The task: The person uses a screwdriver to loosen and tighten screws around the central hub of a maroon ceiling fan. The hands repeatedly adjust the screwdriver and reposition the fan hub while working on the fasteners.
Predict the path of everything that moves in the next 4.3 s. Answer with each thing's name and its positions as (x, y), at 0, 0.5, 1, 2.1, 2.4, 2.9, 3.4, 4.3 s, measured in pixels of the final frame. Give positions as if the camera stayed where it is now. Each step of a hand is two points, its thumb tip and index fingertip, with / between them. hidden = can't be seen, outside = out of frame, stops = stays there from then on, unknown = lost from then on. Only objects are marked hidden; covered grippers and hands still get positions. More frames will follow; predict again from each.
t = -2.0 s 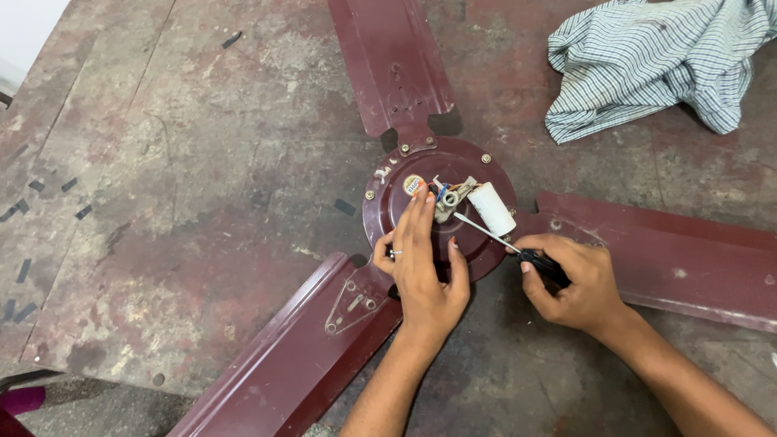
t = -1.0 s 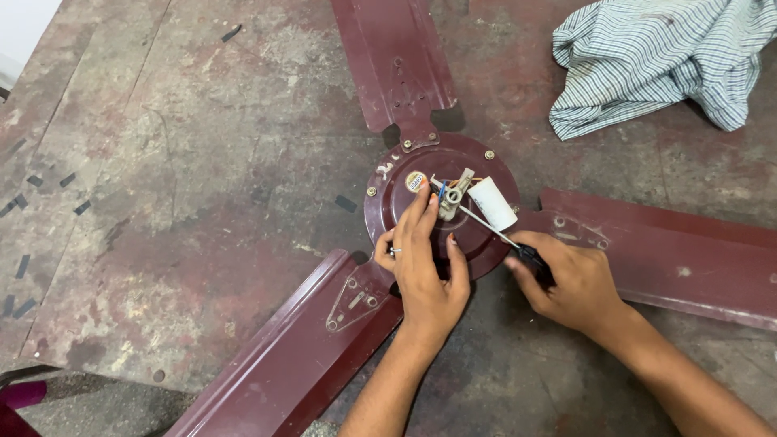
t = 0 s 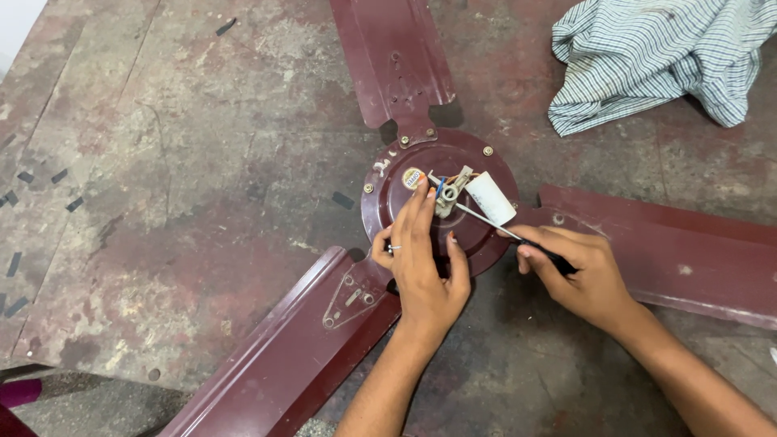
black-handled screwdriver: (516, 238) (507, 236) (514, 234) (511, 236) (519, 242) (633, 214) (578, 215) (593, 223)
left hand: (449, 238)/(426, 191) (448, 240)/(421, 191) (450, 238)/(427, 191) (451, 239)/(428, 191) (453, 237)/(427, 185) (485, 257)/(441, 249) (501, 266)/(428, 231) (477, 244)/(431, 200)
right hand: (523, 249)/(510, 224) (516, 256)/(510, 228) (531, 249)/(523, 228) (520, 252)/(524, 233) (520, 254)/(509, 250) (622, 232)/(638, 204) (579, 236)/(582, 202) (601, 241)/(609, 208)

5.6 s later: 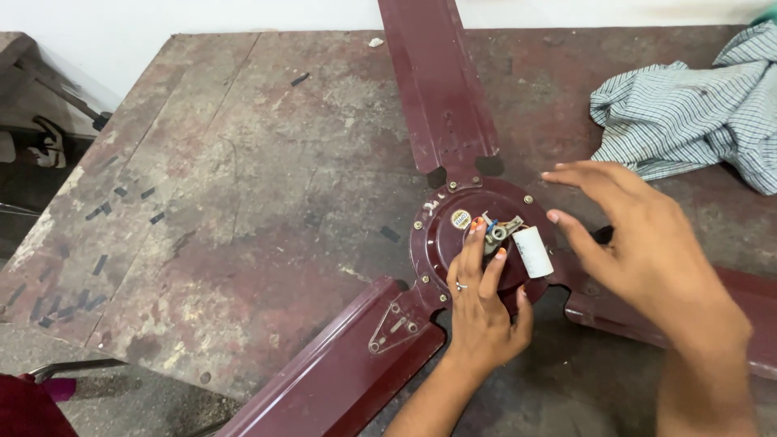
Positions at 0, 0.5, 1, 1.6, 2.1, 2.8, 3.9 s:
black-handled screwdriver: (600, 235) (587, 241) (573, 247) (584, 243) (601, 257) (599, 252) (580, 235)
left hand: (521, 287)/(498, 250) (513, 287)/(492, 253) (509, 291)/(490, 256) stops
right hand: (553, 216)/(553, 173) (564, 277)/(530, 215) (561, 230)/(537, 195) (587, 222)/(578, 192) (592, 278)/(572, 244) (594, 261)/(576, 221) (590, 177)/(581, 174)

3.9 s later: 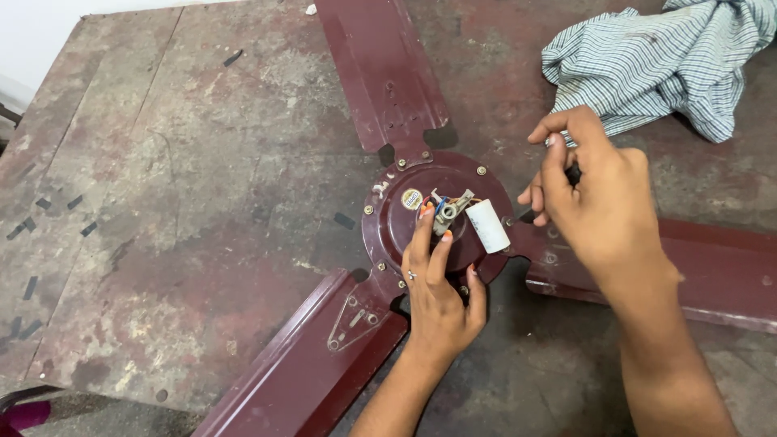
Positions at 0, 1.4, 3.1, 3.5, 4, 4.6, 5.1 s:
black-handled screwdriver: (539, 206) (552, 228) (543, 235) (543, 235) (548, 232) (541, 229) (533, 226)
right hand: (546, 143)/(537, 139) (544, 242)/(523, 209) (539, 251)/(511, 215) (541, 252)/(514, 217) (544, 244)/(523, 205) (536, 241)/(521, 216) (522, 240)/(521, 214)

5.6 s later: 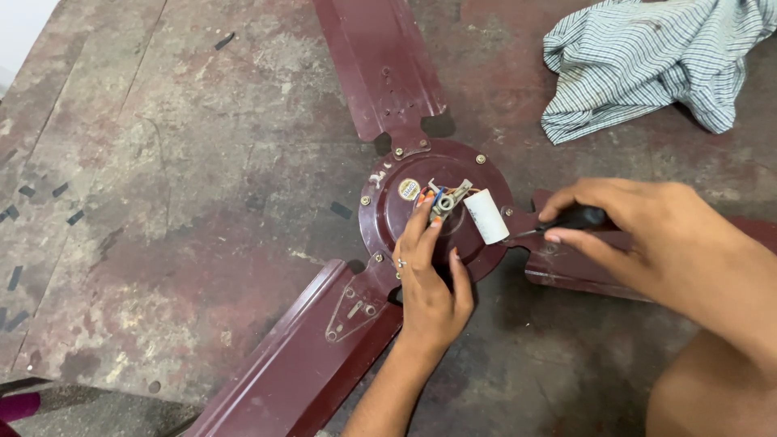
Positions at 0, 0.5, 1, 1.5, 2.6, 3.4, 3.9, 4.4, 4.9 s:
black-handled screwdriver: (554, 223) (555, 244) (564, 236) (524, 282) (501, 284) (497, 277) (561, 135) (548, 114) (529, 130)
left hand: (454, 250)/(434, 220) (451, 241)/(422, 209) (450, 243)/(424, 209) (449, 242)/(424, 209) (449, 241)/(424, 207) (449, 241)/(422, 207) (457, 241)/(425, 203) (456, 241)/(422, 205) (457, 245)/(423, 209)
right hand: (551, 241)/(545, 204) (566, 263)/(540, 237) (545, 260)/(546, 227) (532, 302)/(495, 281) (578, 321)/(511, 311) (489, 298)/(487, 279) (596, 156)/(595, 134) (563, 112)/(561, 95) (530, 109)/(547, 113)

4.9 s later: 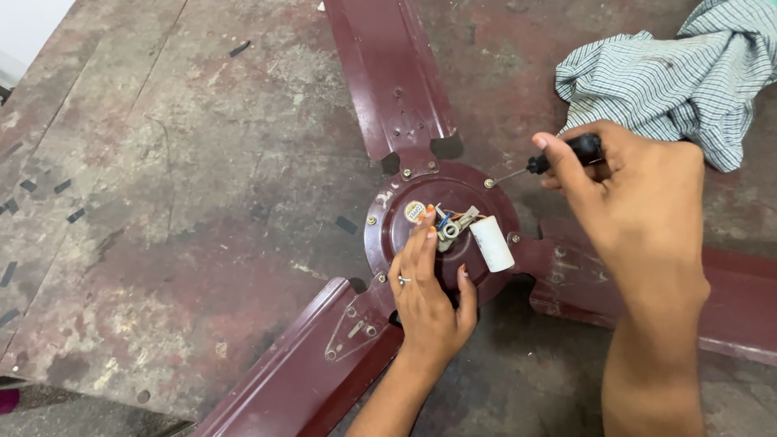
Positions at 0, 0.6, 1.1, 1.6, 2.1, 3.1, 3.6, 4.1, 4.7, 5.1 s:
black-handled screwdriver: (541, 161) (539, 164) (539, 161) (525, 162) (530, 155) (545, 150) (548, 143) (532, 157) (523, 162) (523, 158)
right hand: (544, 142)/(560, 146) (538, 141)/(555, 144) (539, 130)/(560, 137) (521, 138)/(543, 143) (538, 162)/(530, 107) (544, 140)/(563, 120) (541, 117)/(591, 117) (519, 150)/(541, 134) (515, 167)/(523, 150) (511, 163)/(520, 153)

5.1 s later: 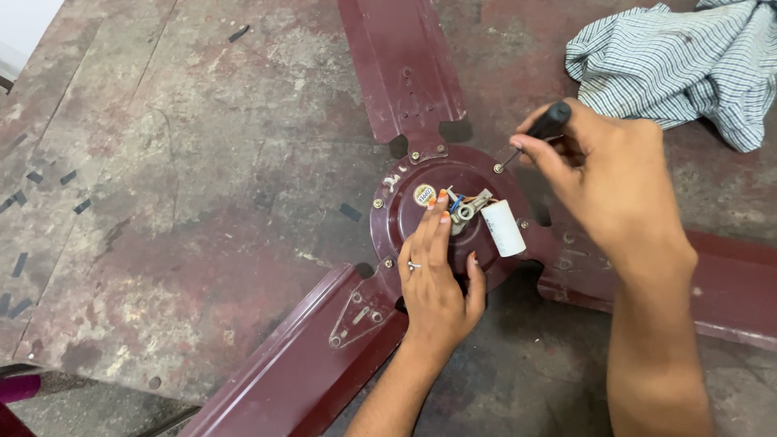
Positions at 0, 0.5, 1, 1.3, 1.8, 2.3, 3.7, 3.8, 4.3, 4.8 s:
black-handled screwdriver: (531, 137) (550, 127) (541, 141) (529, 148) (533, 134) (395, 158) (380, 166) stops
left hand: (470, 256)/(443, 217) (470, 256)/(441, 218) (504, 267)/(505, 231) (499, 263)/(502, 222) (498, 263)/(498, 219) (521, 273)/(510, 226) (525, 271)/(503, 215) (527, 270)/(502, 213) stops
right hand: (518, 143)/(527, 132) (543, 120)/(567, 123) (534, 137)/(545, 129) (525, 154)/(536, 123) (541, 120)/(577, 97) (391, 145)/(406, 99) (367, 157)/(367, 118) (366, 160)/(365, 120) (370, 157)/(364, 130) (379, 145)/(372, 129)

